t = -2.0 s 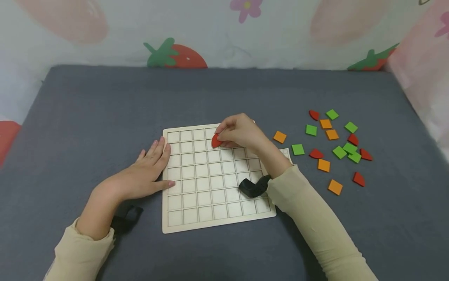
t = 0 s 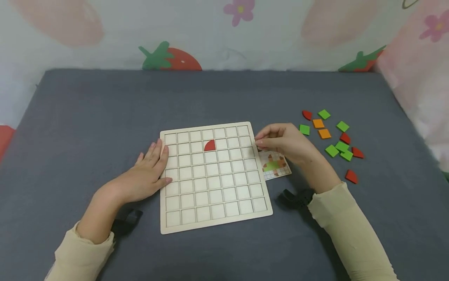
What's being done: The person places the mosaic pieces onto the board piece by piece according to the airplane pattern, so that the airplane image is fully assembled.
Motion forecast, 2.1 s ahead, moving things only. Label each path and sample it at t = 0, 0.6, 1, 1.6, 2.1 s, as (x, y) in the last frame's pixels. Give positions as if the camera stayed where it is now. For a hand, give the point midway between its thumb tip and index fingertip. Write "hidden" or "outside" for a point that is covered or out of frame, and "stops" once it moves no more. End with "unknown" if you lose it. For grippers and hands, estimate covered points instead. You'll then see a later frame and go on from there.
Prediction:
right hand: (251, 143) (267, 153) (270, 153) (273, 135) (271, 134)

